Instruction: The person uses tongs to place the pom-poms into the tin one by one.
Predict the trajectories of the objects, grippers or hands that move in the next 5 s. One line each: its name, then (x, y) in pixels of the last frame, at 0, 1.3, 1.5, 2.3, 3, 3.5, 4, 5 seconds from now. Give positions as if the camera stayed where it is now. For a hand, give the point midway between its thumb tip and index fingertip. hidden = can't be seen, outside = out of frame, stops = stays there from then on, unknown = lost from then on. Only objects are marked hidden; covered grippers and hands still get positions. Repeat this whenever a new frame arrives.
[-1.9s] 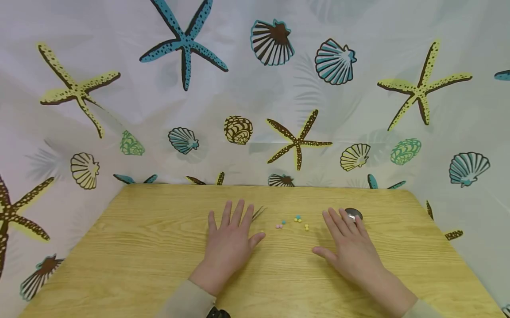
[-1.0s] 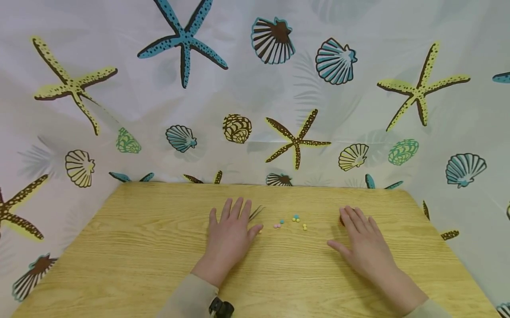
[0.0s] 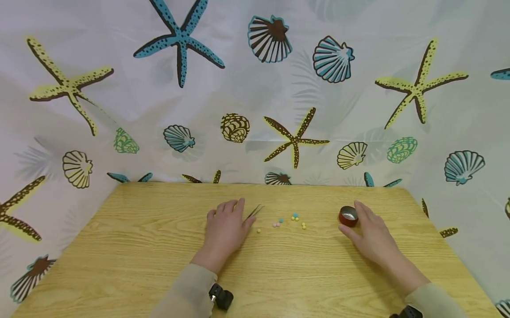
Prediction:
metal tweezers: (253, 213) (253, 213) (253, 213) (253, 212) (252, 211) (252, 212) (250, 216) (247, 222)
small round red tin: (348, 216) (350, 215) (350, 215) (350, 215) (346, 218) (336, 221) (331, 223) (327, 224)
left hand: (236, 203) (240, 205) (240, 206) (240, 210) (237, 210) (235, 211) (233, 215) (231, 219)
right hand: (324, 207) (324, 207) (323, 206) (324, 207) (319, 211) (309, 213) (304, 216) (302, 217)

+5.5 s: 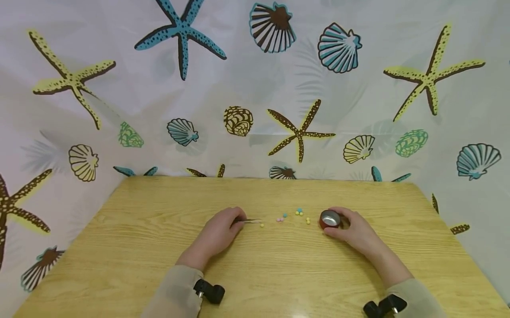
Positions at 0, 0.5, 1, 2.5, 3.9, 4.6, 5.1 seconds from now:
metal tweezers: (249, 221) (247, 222) (246, 223) (251, 215) (304, 211) (315, 215) (305, 208)
yellow pom-pom: (262, 225) (262, 225) (260, 225) (264, 215) (317, 211) (326, 217) hidden
left hand: (234, 216) (233, 218) (231, 218) (236, 211) (282, 206) (291, 209) (284, 204)

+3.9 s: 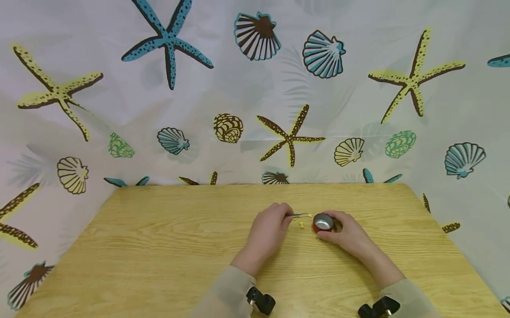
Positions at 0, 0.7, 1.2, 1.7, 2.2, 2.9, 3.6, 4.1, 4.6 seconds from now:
metal tweezers: (297, 216) (308, 218) (298, 212) (285, 207) (284, 210) (283, 212) (280, 212) (279, 207) (292, 206)
yellow pom-pom: (309, 215) (319, 220) hidden hidden hidden hidden hidden hidden hidden
blue pom-pom: (293, 214) (293, 214) (293, 214) (293, 214) (293, 214) (291, 214) (288, 214) (287, 208) (302, 207)
left hand: (275, 211) (284, 214) (277, 208) (265, 204) (264, 207) (263, 208) (261, 209) (261, 204) (272, 203)

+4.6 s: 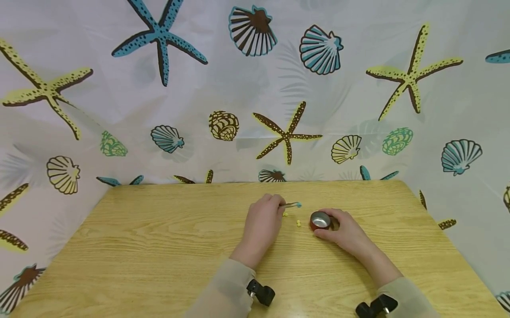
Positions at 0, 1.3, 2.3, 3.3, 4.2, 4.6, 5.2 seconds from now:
metal tweezers: (289, 205) (310, 214) (271, 207) (264, 218) (264, 218) (266, 213) (290, 211)
blue pom-pom: (299, 205) (320, 219) hidden hidden hidden hidden hidden
blue pom-pom: (275, 219) (275, 219) (275, 219) (275, 219) (276, 218) (277, 212) (301, 210)
left hand: (269, 202) (287, 210) (253, 205) (245, 215) (247, 215) (248, 210) (268, 207)

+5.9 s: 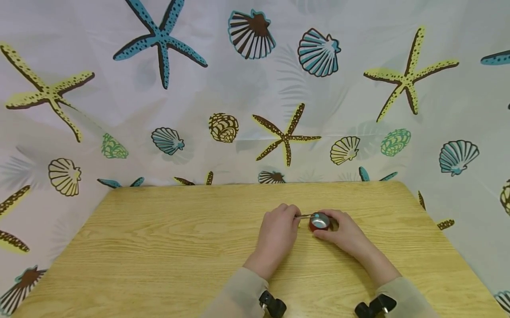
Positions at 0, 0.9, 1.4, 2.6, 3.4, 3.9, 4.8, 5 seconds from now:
metal tweezers: (305, 216) (305, 217) (303, 216) (257, 222) (258, 224) (256, 221) (261, 217) (266, 217)
pink pom-pom: (268, 225) (268, 225) (268, 225) (268, 225) (268, 224) (267, 221) (273, 216) (278, 215)
left hand: (283, 212) (282, 213) (280, 212) (239, 218) (239, 221) (238, 218) (243, 214) (248, 212)

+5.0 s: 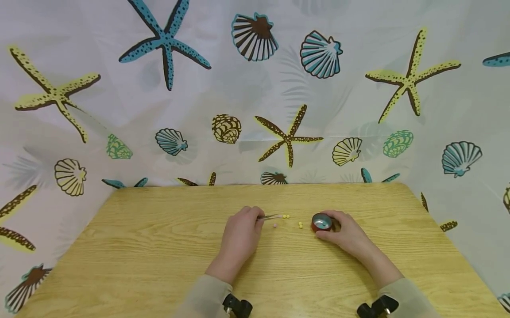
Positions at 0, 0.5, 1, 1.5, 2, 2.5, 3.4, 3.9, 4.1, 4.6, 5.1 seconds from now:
metal tweezers: (269, 217) (282, 214) (299, 214) (306, 214) (307, 219) (307, 220) (278, 214) (266, 218) (265, 221) stops
pink pom-pom: (280, 216) (293, 213) (310, 213) (317, 214) (318, 221) hidden hidden hidden hidden hidden hidden
left hand: (251, 213) (263, 211) (277, 209) (283, 210) (283, 214) (283, 215) (259, 211) (248, 216) (248, 217) stops

